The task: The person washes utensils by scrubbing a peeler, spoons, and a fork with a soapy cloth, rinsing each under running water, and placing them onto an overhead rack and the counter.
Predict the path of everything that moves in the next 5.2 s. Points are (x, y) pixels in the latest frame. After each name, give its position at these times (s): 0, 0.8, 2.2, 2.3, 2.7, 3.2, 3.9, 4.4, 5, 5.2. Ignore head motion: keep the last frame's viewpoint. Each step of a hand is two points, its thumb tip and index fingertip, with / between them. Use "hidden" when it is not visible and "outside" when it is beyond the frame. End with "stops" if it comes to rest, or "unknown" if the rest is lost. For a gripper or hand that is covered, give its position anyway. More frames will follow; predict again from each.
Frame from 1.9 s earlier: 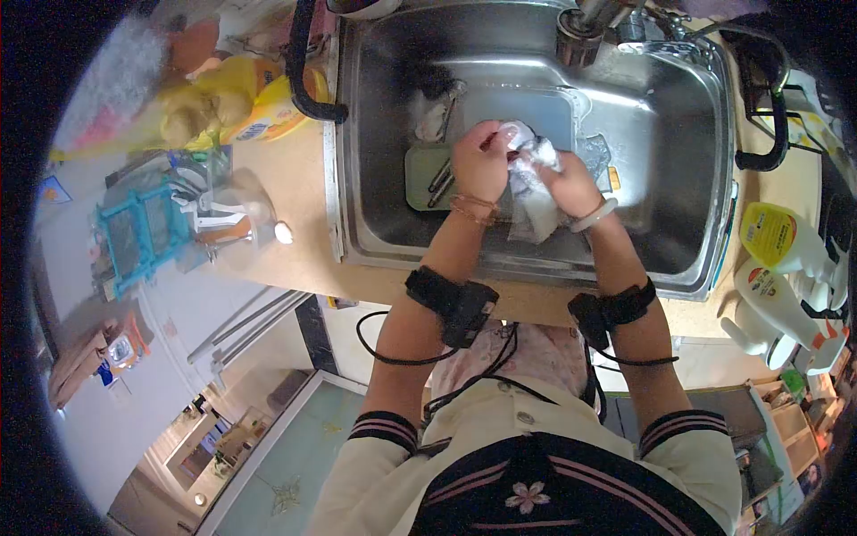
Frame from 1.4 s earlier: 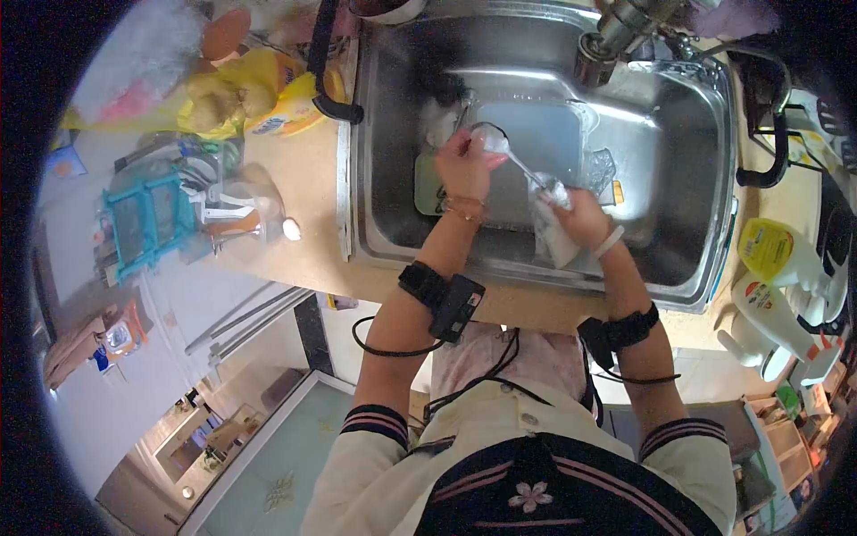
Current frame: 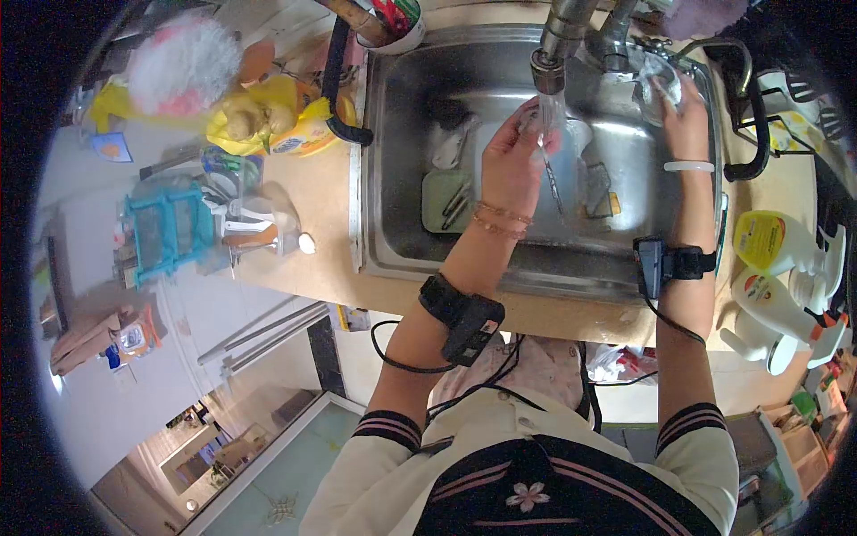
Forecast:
white and silver dishcloth: (653, 84) (662, 97) (668, 97) (661, 86) (673, 101) (447, 224) (316, 167) (472, 206) (663, 90) (663, 89)
long metal spoon: (548, 166) (565, 145) (570, 144) (561, 149) (492, 168) (333, 232) (235, 236) (231, 237) (457, 201) (500, 178)
left hand: (537, 124)/(537, 106) (573, 106)/(573, 91) (547, 108)/(552, 89) (528, 115)/(525, 91) (436, 165)/(414, 133) (326, 206)/(323, 195) (254, 242)/(255, 237) (246, 242)/(255, 234) (459, 220)/(478, 201) (496, 198)/(509, 178)
right hand: (663, 90)/(669, 69) (665, 98)/(677, 75) (664, 104)/(673, 98) (663, 94)/(669, 90) (671, 106)/(672, 99) (447, 202)/(444, 193) (308, 166)/(315, 162) (465, 175)/(482, 173) (656, 76)/(675, 63) (664, 74)/(676, 64)

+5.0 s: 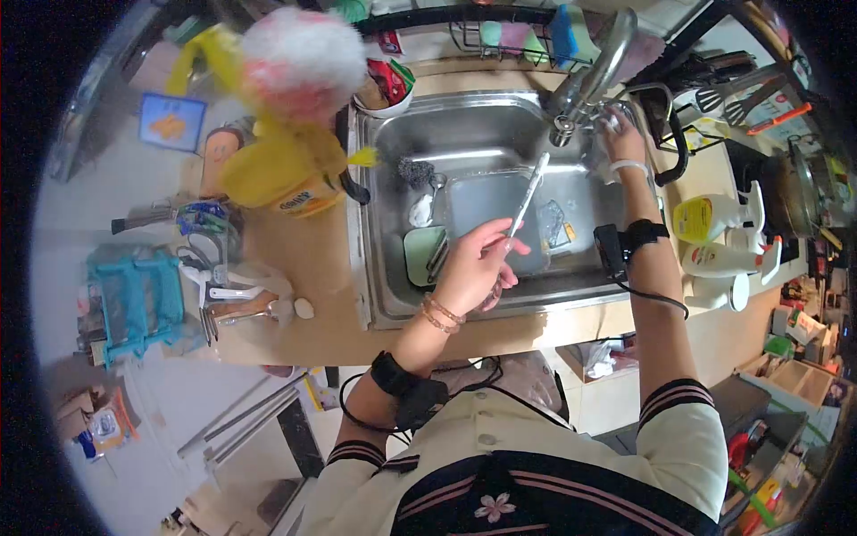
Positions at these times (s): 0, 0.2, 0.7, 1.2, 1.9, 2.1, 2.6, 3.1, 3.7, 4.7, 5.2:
white and silver dishcloth: (607, 131) (607, 131) (604, 128) (606, 131) (605, 126) (607, 163) (534, 240) (584, 277) (632, 249) (641, 266) (635, 260)
long metal spoon: (517, 224) (533, 209) (543, 198) (542, 199) (441, 259) (270, 322) (246, 320) stops
left hand: (508, 242)/(515, 228) (528, 224)/(530, 210) (545, 204)/(545, 190) (542, 202)/(544, 190) (429, 258)/(428, 248) (275, 309)/(276, 305) (241, 322)/(242, 329) outside (369, 298)/(385, 266) (503, 248)/(492, 240) (496, 236)/(490, 229)
right hand: (602, 122)/(613, 109) (607, 120)/(614, 109) (605, 120)/(614, 113) (603, 122)/(613, 116) (608, 119)/(614, 104) (614, 141)/(624, 132) (554, 211)/(544, 210) (608, 258)/(605, 248) (661, 266)/(657, 251) (662, 288)/(661, 277) (655, 283)/(654, 268)

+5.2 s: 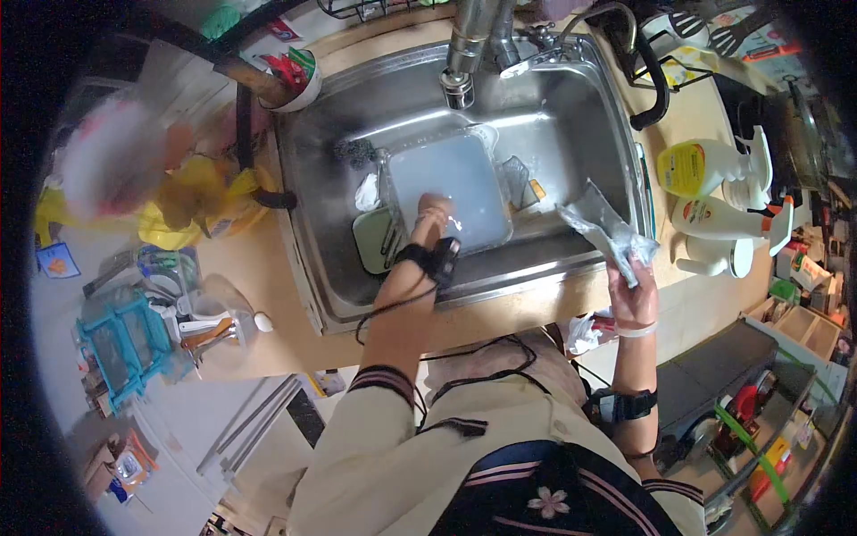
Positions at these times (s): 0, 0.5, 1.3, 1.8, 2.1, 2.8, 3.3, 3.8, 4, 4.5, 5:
white and silver dishcloth: (607, 230) (502, 200) (421, 216) (423, 231) (421, 247) (449, 240) (503, 206) (457, 233) (452, 271) (474, 261) (479, 265)
small metal fork: hidden (430, 203) hidden hidden hidden hidden (373, 196) (433, 205) (433, 212) (469, 217) (479, 225)
left hand: (451, 207)/(445, 200) (417, 196)/(413, 193) (375, 203)/(371, 211) (370, 201)/(366, 208) (375, 219)/(371, 226) (391, 194)/(389, 194) (355, 189)/(356, 187) (422, 196)/(421, 190) (429, 205)/(428, 193) outside/(120, 512) unknown
right hand: (634, 259)/(633, 239) (520, 194)/(522, 178) (423, 214)/(412, 195) (419, 218)/(417, 218) (423, 236)/(420, 234) (442, 214)/(435, 210) (540, 187)/(523, 170) (463, 234)/(467, 216) (465, 247)/(469, 230) (490, 257)/(499, 241) (498, 267)/(506, 254)

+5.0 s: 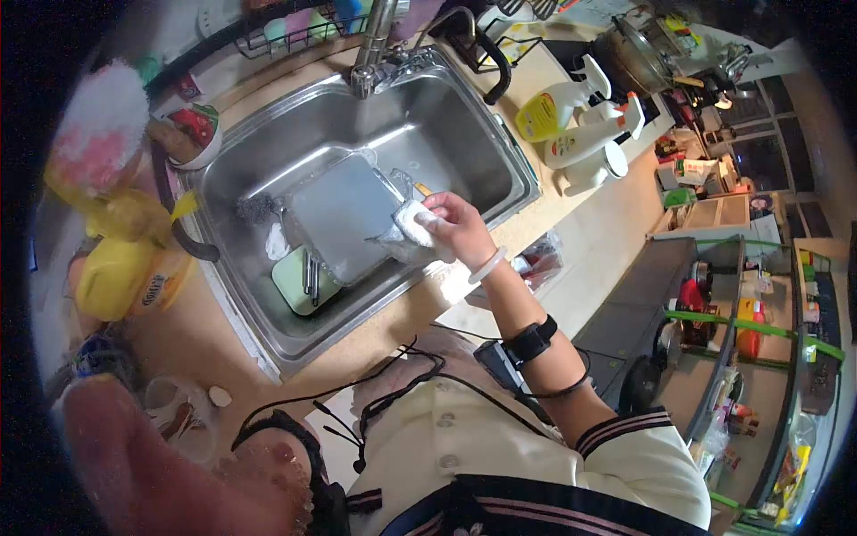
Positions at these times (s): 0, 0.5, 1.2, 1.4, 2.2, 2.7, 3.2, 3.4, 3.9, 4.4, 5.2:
white and silver dishcloth: (407, 229) (419, 215) (373, 217) (362, 225) (369, 240) (397, 205) (371, 241) (360, 252) (362, 205) (347, 225) (369, 175)
small metal fork: (396, 196) (417, 163) (363, 187) (350, 192) (327, 195) (328, 190) (328, 208) (324, 222) (328, 208) (338, 238) (356, 188)
right hand: (424, 224)/(426, 212) (443, 199)/(444, 191) (373, 209)/(378, 196) (372, 213)/(375, 200) (375, 215)/(378, 208) (427, 190)/(418, 178) (364, 217)/(360, 207) (352, 230)/(352, 218) (372, 195)/(368, 174) (352, 217)/(347, 206) (370, 169)/(363, 161)

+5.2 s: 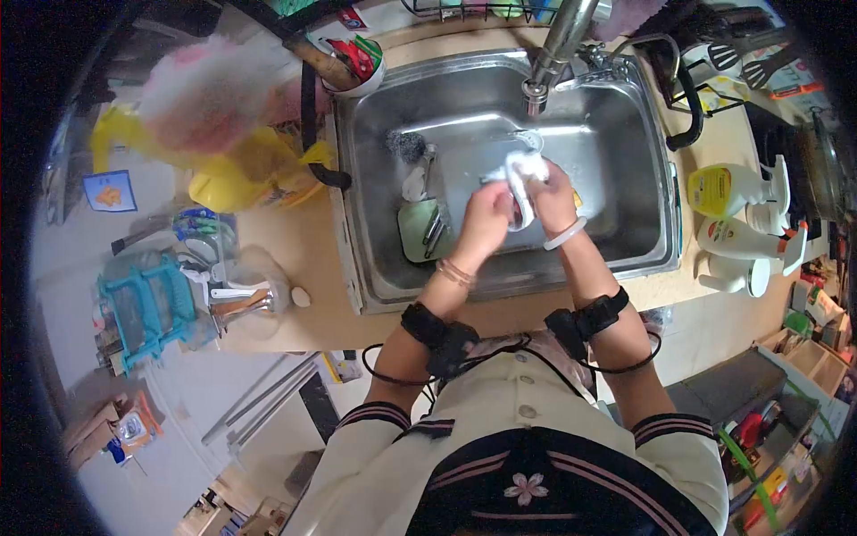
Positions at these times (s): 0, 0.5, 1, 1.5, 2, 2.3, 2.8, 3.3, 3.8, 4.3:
white and silver dishcloth: (518, 181) (591, 115) (594, 93) (596, 97) (598, 96) (598, 89) (603, 88) (603, 144) (605, 224) (610, 260)
small metal fork: (498, 194) (523, 169) (524, 154) (527, 152) (530, 145) (527, 140) (331, 252) (238, 325) hidden hidden
left hand: (507, 192)/(520, 192) (525, 175)/(537, 164) (525, 129)/(533, 123) (528, 130)/(539, 125) (532, 122)/(542, 115) (531, 121)/(539, 116) (403, 209)/(402, 198) (224, 334)/(217, 329) (448, 229)/(442, 209) (496, 208)/(488, 207)
right hand: (522, 176)/(517, 163) (592, 114)/(612, 98) (606, 86)/(609, 71) (606, 91)/(608, 79) (608, 91)/(609, 77) (608, 81)/(610, 67) (608, 75)/(617, 60) (626, 126)/(612, 121) (619, 230)/(615, 209) (641, 286)/(630, 242)

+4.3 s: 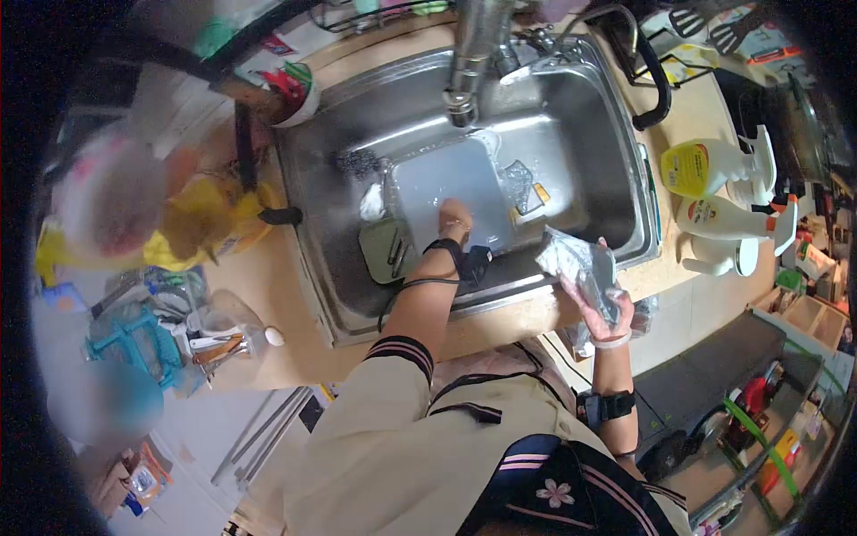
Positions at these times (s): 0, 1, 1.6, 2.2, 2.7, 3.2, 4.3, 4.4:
white and silver dishcloth: (580, 267) (566, 229) (506, 182) (453, 170) (539, 135) (525, 190) (488, 218) (487, 218)
small metal spoon: hidden (442, 192) (451, 233) (451, 203) (447, 195) (463, 208) (462, 248) (461, 253)
left hand: (461, 213)/(453, 213) (450, 201)/(450, 200) (458, 211)/(462, 210) (453, 213)/(457, 210) (434, 224)/(438, 222) (448, 229)/(454, 221) (459, 247)/(478, 246) (459, 252)/(478, 253)
right hand: (617, 292)/(601, 242) (606, 244)/(577, 218) (541, 177)/(502, 160) (467, 164)/(458, 154) (577, 127)/(535, 112) (536, 191)/(532, 170) (492, 211)/(480, 190) (487, 207)/(475, 182)

